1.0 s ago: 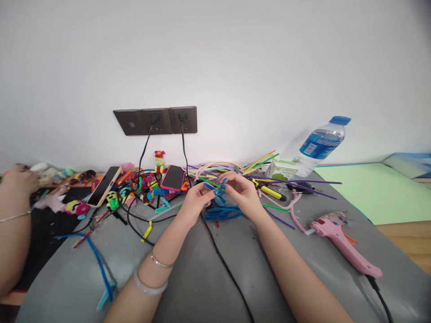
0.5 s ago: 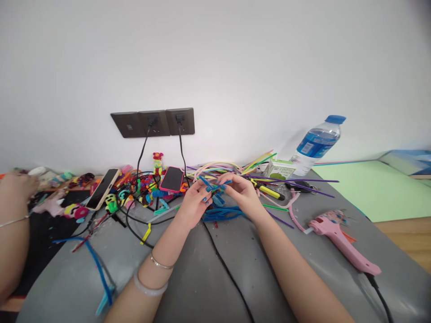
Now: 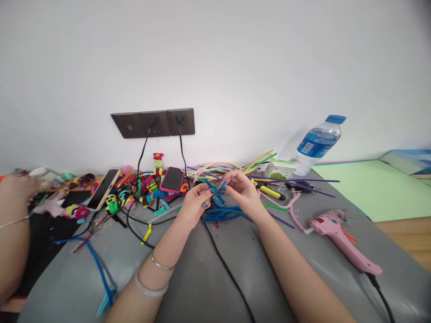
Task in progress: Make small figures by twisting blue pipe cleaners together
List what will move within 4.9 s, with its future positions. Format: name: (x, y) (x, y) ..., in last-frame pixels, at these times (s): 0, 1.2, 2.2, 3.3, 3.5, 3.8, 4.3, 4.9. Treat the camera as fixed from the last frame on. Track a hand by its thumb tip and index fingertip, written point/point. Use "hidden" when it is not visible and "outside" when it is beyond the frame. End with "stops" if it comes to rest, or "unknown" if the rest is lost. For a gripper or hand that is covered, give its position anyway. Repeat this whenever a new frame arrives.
left hand: (217, 190)/(210, 190) (213, 186)/(207, 182) (224, 200)/(218, 197) (215, 192)/(216, 199) (214, 189)/(217, 194) (215, 189)/(218, 190) (214, 190)/(212, 188) (210, 186)/(205, 181)
right hand: (223, 186)/(223, 182) (222, 188)/(222, 188) (219, 187)/(219, 185) (222, 182)/(221, 177) (220, 184)/(220, 181) (218, 186)/(216, 187) (217, 189)/(217, 188) (216, 189)/(218, 190)

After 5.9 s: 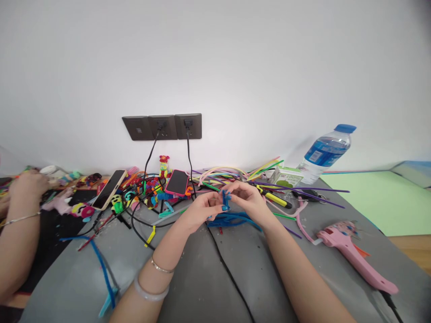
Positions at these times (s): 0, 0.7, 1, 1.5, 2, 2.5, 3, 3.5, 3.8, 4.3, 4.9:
small twisted blue pipe cleaner figure: (225, 198) (223, 196) (224, 193) (224, 191) (224, 191) (224, 190) (224, 193) (225, 192) (229, 195) (217, 192) (213, 191)
left hand: (231, 207)/(222, 205) (223, 203)/(222, 206) (220, 200)/(221, 208) (218, 198)/(219, 207) (217, 198)/(220, 205) (216, 197)/(219, 205) (219, 197)/(222, 207) (220, 197)/(226, 202) (226, 199)/(233, 203) (218, 191)/(215, 190) (215, 190)/(214, 183)
right hand: (226, 195)/(227, 194) (225, 190)/(227, 190) (228, 188)/(228, 187) (228, 188)/(229, 187) (228, 187)/(227, 187) (229, 188)/(228, 186) (224, 190)/(224, 189) (226, 190)/(224, 193) (232, 192)/(232, 195) (224, 200)/(223, 200) (231, 215)/(231, 217)

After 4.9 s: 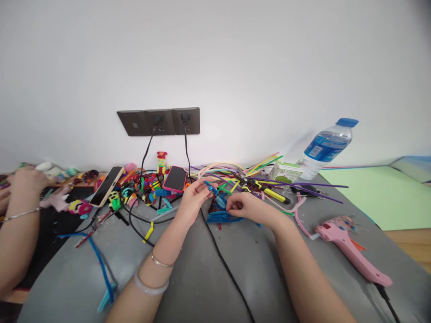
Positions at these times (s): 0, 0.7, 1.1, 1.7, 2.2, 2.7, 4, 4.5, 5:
small twisted blue pipe cleaner figure: (211, 188) (209, 185) (207, 185) (213, 191) (223, 208) hidden hidden hidden (221, 192)
blue pipe cleaner: hidden (238, 215) (238, 179) (255, 176) (241, 183) (244, 180) (228, 187) (226, 185) (236, 186)
left hand: (213, 187)/(212, 179) (210, 183)/(208, 178) (209, 183)/(209, 177) (217, 194)/(215, 189) (224, 208)/(222, 207) (221, 216)/(216, 219) (214, 224)/(218, 222) (214, 224)/(218, 223) (219, 199)/(218, 194)
right hand: (229, 211)/(229, 213) (233, 215)/(230, 215) (240, 182)/(240, 182) (249, 172)/(252, 176) (236, 180)/(240, 182) (241, 176)/(244, 179) (230, 190)/(233, 192) (228, 192)/(229, 194) (227, 187)/(227, 190)

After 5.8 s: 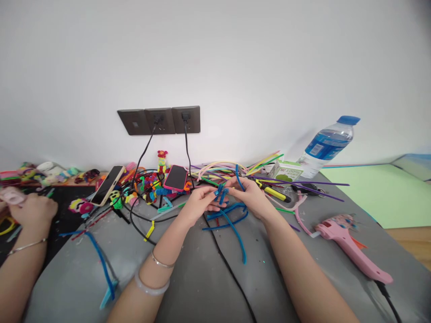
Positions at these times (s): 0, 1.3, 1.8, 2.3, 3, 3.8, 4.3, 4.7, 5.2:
blue pipe cleaner: (242, 187) (237, 189) (238, 188) (242, 188) (240, 188) (236, 190) (236, 190) (232, 190) (237, 188)
left hand: (222, 190)/(223, 193) (227, 198)/(217, 198) (225, 197)/(217, 196) (227, 204)/(221, 204) (225, 213)/(223, 214) (220, 197)/(218, 208) (221, 196)/(220, 208) (218, 193)/(219, 205) (216, 196)/(223, 203)
right hand: (224, 187)/(226, 188) (221, 192)/(222, 193) (224, 186)/(221, 189) (228, 194)/(227, 194) (226, 188)/(226, 192) (223, 193)/(222, 195) (222, 192)/(224, 198) (221, 189)/(222, 194) (221, 189)/(222, 191)

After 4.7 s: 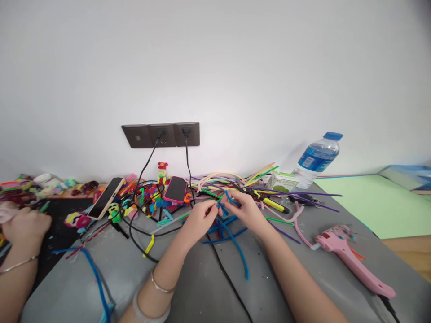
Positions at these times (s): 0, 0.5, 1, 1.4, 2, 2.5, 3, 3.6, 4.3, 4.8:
small twisted blue pipe cleaner figure: (220, 206) (221, 209) (221, 212) (230, 210) (222, 204) (225, 204) (222, 203) (218, 199) stops
blue pipe cleaner: (233, 202) (237, 200) (262, 213) (260, 210) (251, 209) (253, 211) (250, 211) (246, 213) (249, 211) (247, 206)
left hand: (219, 205)/(220, 217) (217, 208)/(224, 215) (218, 217)/(219, 215) (224, 216)/(224, 211) (219, 210)/(219, 202) (220, 204)/(221, 200) (219, 205)/(219, 199) (214, 199)/(211, 198) (219, 202)/(213, 199) (216, 202)/(213, 202)
right hand: (222, 201)/(223, 207) (222, 201)/(223, 203) (268, 196)/(255, 205) (248, 207)/(246, 206) (230, 203)/(240, 206) (230, 201)/(239, 207) (225, 203)/(231, 205) (225, 203)/(227, 196) (228, 202)/(230, 200) (232, 197)/(230, 198)

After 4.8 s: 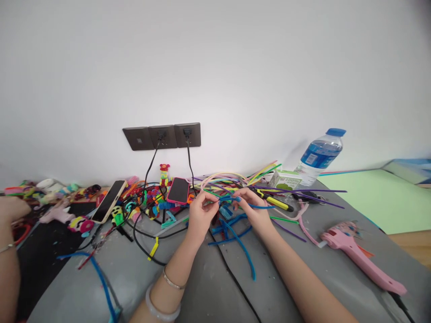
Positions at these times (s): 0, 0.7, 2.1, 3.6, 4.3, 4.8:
small twisted blue pipe cleaner figure: (225, 199) (225, 199) (226, 208) (227, 213) (227, 212) (225, 208)
left hand: (220, 203)/(217, 203) (222, 202)/(217, 198) (222, 206)/(223, 202) (229, 213)/(225, 216) (229, 208)/(223, 212) (226, 202)/(221, 207)
right hand: (236, 197)/(234, 198) (234, 198)/(233, 197) (235, 200)/(235, 200) (230, 208)/(228, 209) stops

